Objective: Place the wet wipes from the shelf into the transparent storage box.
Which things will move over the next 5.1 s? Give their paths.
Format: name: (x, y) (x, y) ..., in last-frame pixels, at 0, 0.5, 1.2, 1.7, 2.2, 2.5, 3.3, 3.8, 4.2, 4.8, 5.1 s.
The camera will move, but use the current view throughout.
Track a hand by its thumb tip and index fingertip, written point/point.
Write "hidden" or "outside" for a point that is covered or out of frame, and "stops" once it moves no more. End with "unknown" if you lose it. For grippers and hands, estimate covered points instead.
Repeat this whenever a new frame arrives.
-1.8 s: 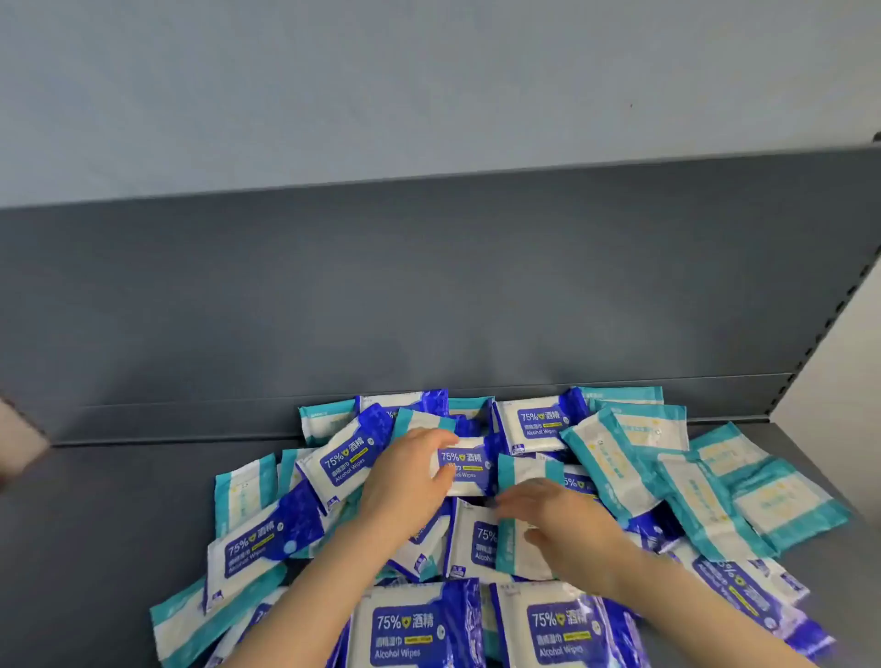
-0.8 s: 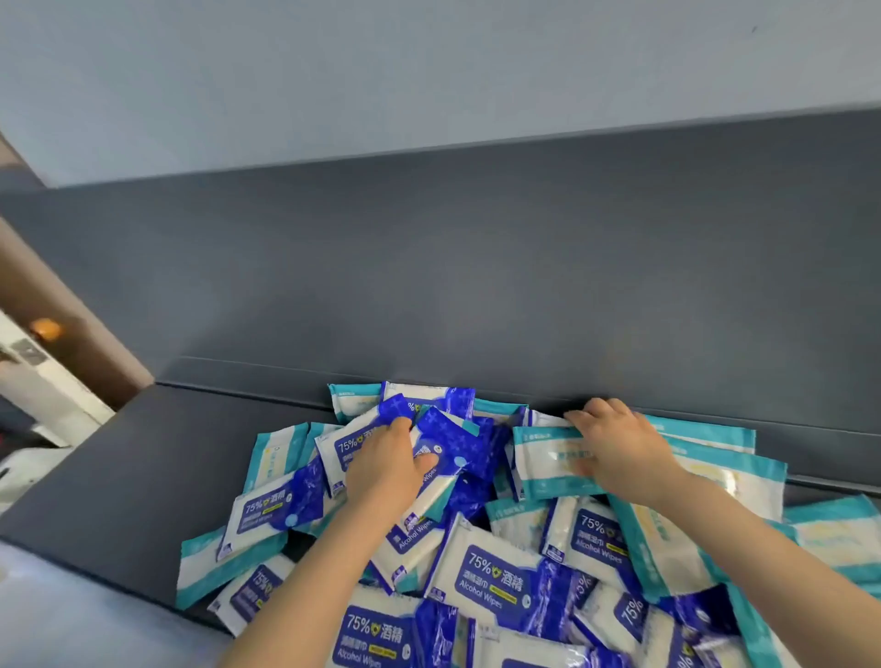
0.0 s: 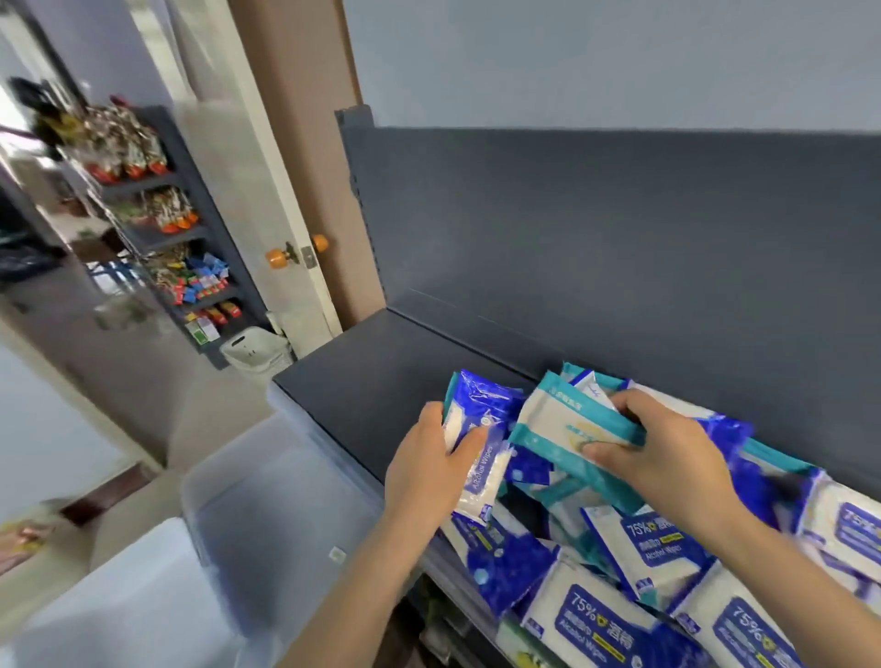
bunch of blue and teal wipe packs: (479, 441) (273, 478) (278, 534) (274, 544) stops
bunch of teal and blue wipe packs: (575, 438) (317, 471) (288, 563) (280, 573) (288, 580) stops
bunch of blue and teal wipe packs: (482, 457) (482, 457) (482, 457) (482, 457) (482, 457) (482, 457) (436, 466) (447, 479) (417, 466) (267, 438) (202, 480)
bunch of blue and teal wipe packs: (650, 544) (650, 544) (650, 544) (650, 544) (650, 544) (650, 544) (513, 405) (493, 419) (484, 407) (339, 420) (270, 471)
left hand: (482, 425)/(452, 429) (257, 451)/(245, 459) (257, 522)/(255, 518) (256, 519)/(259, 508) (351, 464)/(366, 451) (469, 424)/(483, 405) (441, 441)/(436, 436) (446, 465)/(429, 451) (415, 451)/(394, 446) (258, 428)/(238, 409) (198, 466)/(179, 454)
right hand: (578, 444)/(598, 415) (322, 468)/(343, 449) (300, 557)/(308, 550) (309, 559)/(305, 538) (382, 502)/(372, 482) (533, 437)/(520, 414) (513, 391)/(506, 379) (481, 416)/(472, 407) (472, 396)/(483, 384) (344, 399)/(355, 389) (277, 448)/(289, 442)

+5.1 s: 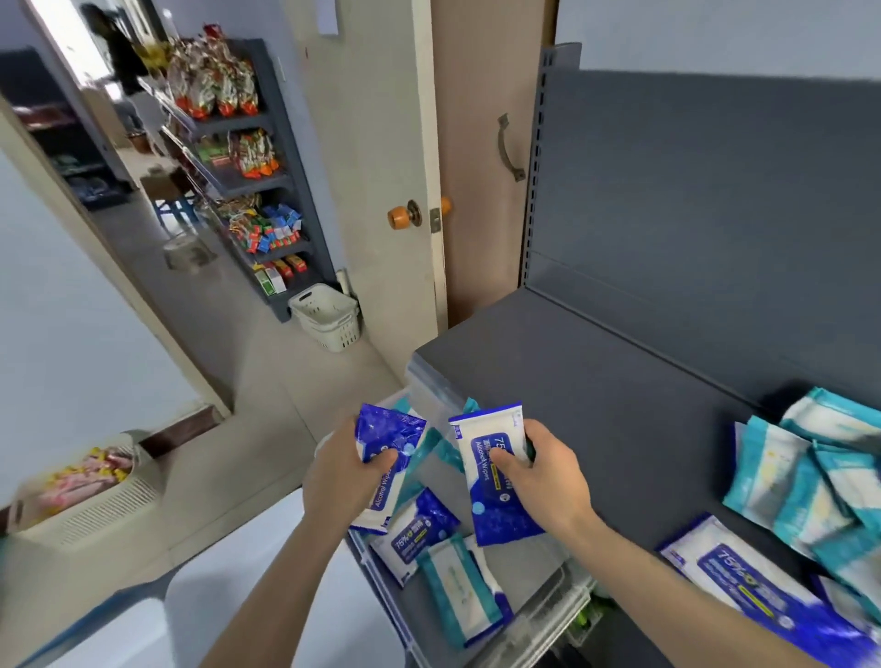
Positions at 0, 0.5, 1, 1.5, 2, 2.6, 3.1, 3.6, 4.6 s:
bunch of blue and teal wipe packs: (388, 461) (405, 504) (413, 533) (418, 513) (418, 513) (418, 513) (418, 513) (418, 513) hidden
bunch of blue and teal wipe packs: (496, 472) (462, 556) (455, 588) (470, 596) stops
bunch of blue alcohol wipe packs: (764, 592) (764, 592) (764, 592) (764, 592) (772, 631) (829, 556) outside outside (487, 477)
blue and white alcohol wipe pack: outside outside outside outside outside outside outside outside (637, 558)
left hand: (397, 448)/(374, 432) (399, 487)/(390, 472) (408, 515)/(402, 494) (503, 492)/(516, 483) (808, 591)/(837, 561) outside/(852, 512) outside outside (496, 487)/(480, 464)
right hand: (496, 445)/(505, 439) (459, 529)/(468, 525) (458, 569)/(466, 548) (570, 559)/(551, 537) outside outside outside outside (637, 560)/(622, 514)

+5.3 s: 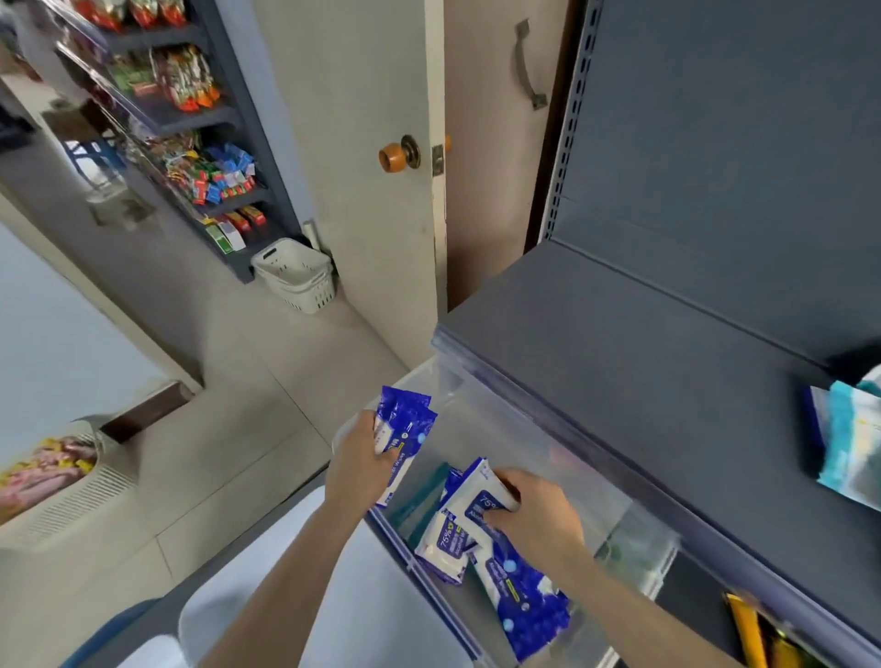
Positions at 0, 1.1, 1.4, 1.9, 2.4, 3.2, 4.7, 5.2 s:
blue and white alcohol wipe pack: (489, 516) (480, 561) stops
blue and white alcohol wipe pack: outside outside outside outside outside outside (468, 446) (425, 457)
bunch of blue and teal wipe packs: outside outside outside outside outside outside (595, 491) (502, 515)
left hand: (391, 447)/(383, 431) (531, 472)/(529, 442) (792, 535)/(789, 501) outside outside outside (469, 451)/(449, 441) (425, 465)/(414, 463)
right hand: (487, 509)/(481, 481) (654, 552)/(632, 509) outside outside outside outside (610, 501)/(633, 482) (497, 518)/(505, 494)

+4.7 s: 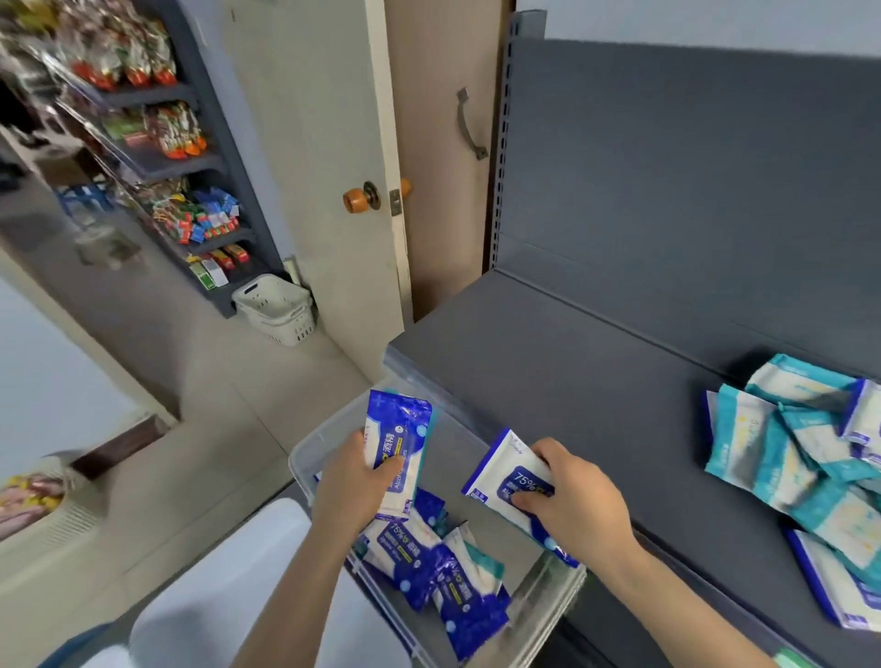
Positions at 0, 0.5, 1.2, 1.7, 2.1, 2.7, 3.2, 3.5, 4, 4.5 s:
blue and white alcohol wipe pack: (395, 448) (366, 465) (372, 484) hidden hidden hidden hidden hidden hidden hidden
bunch of blue and teal wipe packs: (516, 489) (442, 520) (513, 545) stops
bunch of teal wipe packs: (785, 466) (785, 466) (785, 466) (785, 466) (819, 517) (734, 466) (659, 441) (539, 433) (392, 449) (378, 468)
bunch of blue alcohol wipe packs: outside outside outside outside outside outside (841, 443) (689, 433) (482, 469) (439, 500)
left hand: (399, 454)/(383, 446) (368, 474)/(359, 472) (459, 462)/(460, 443) (768, 479)/(768, 449) outside/(787, 440) (774, 470)/(727, 444) (689, 433)/(653, 420) (556, 425)/(524, 412) (389, 440)/(364, 433) (369, 460)/(351, 454)
right hand: (513, 489)/(532, 472) (430, 518)/(438, 497) (551, 524)/(531, 499) outside outside outside (874, 488)/(871, 446) (713, 479)/(717, 439) (509, 524)/(500, 479) (458, 505)/(456, 492)

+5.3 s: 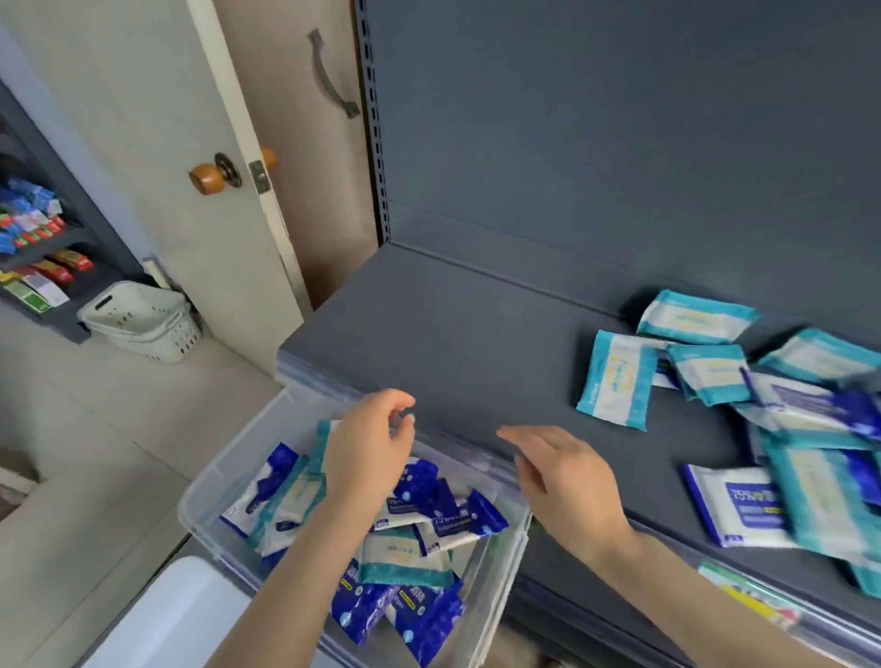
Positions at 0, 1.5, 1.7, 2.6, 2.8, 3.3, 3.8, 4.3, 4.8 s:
bunch of teal and blue wipe packs: (619, 379) (640, 384) (637, 399) (346, 403) (310, 433) (307, 475) (258, 488) stops
bunch of teal wipe packs: (712, 372) (758, 341) (754, 343) (483, 402) (432, 453) (392, 518) (396, 493) stops
left hand: (405, 412)/(411, 397) (669, 372)/(646, 340) (668, 391)/(647, 356) (342, 395)/(323, 385) (292, 429)/(275, 420) (280, 475)/(264, 473) (329, 445)/(334, 427) (637, 404)/(644, 389) (765, 498)/(740, 466)
right hand: (524, 458)/(500, 438) (787, 332)/(803, 315) (780, 337)/(812, 330) (498, 392)/(512, 386) (433, 439)/(448, 431) (376, 503)/(392, 505) (435, 487)/(412, 481) (727, 427)/(703, 410) (812, 444)/(793, 414)

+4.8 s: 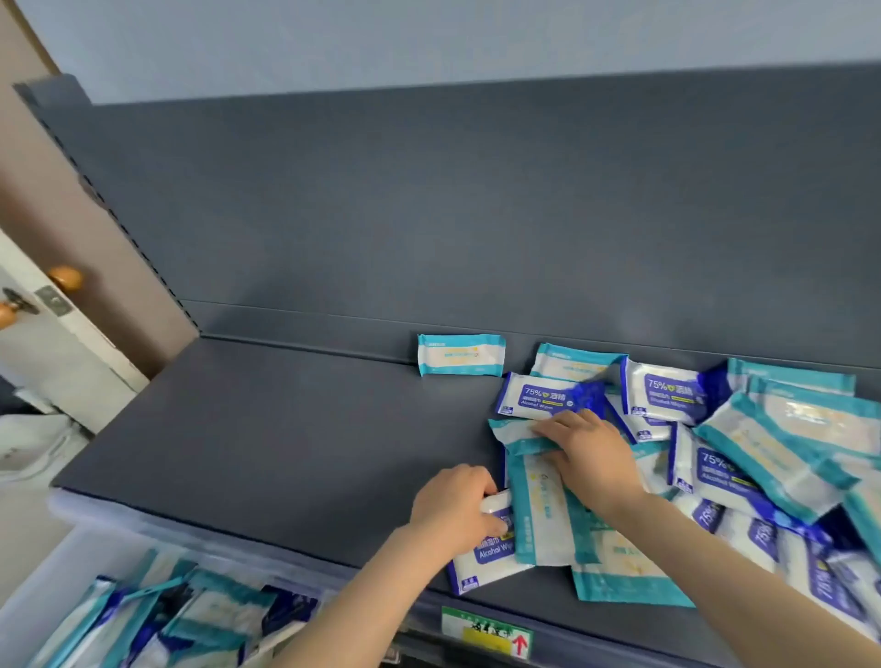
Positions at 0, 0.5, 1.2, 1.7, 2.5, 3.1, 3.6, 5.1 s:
blue and white alcohol wipe pack: (489, 547) (465, 386) (456, 375) (321, 392) (5, 635) (35, 638) hidden hidden
teal and white wipe pack: (461, 354) (461, 354) (447, 370) hidden hidden hidden outside hidden
bunch of teal and blue wipe packs: (540, 430) (539, 398) (528, 405) (436, 379) (122, 630) (109, 640) (118, 627) hidden
teal and white wipe pack: (546, 507) (546, 507) (546, 507) (546, 507) (546, 507) (546, 507) (546, 507) (565, 469)
blue and white alcohol wipe pack: (670, 393) (670, 393) (670, 393) (670, 393) hidden hidden hidden (638, 419)
left hand: (503, 521)/(490, 493) (447, 382)/(440, 363) (443, 378)/(427, 361) (318, 389)/(291, 401) outside (6, 642)/outside (86, 544)/(99, 534) (559, 449)/(550, 429)
right hand: (548, 454)/(533, 428) (540, 395)/(541, 392) (529, 410)/(534, 371) (447, 372)/(449, 349) (116, 614)/(140, 584) (127, 625)/(145, 587) (215, 551)/(194, 537) (643, 406)/(627, 380)

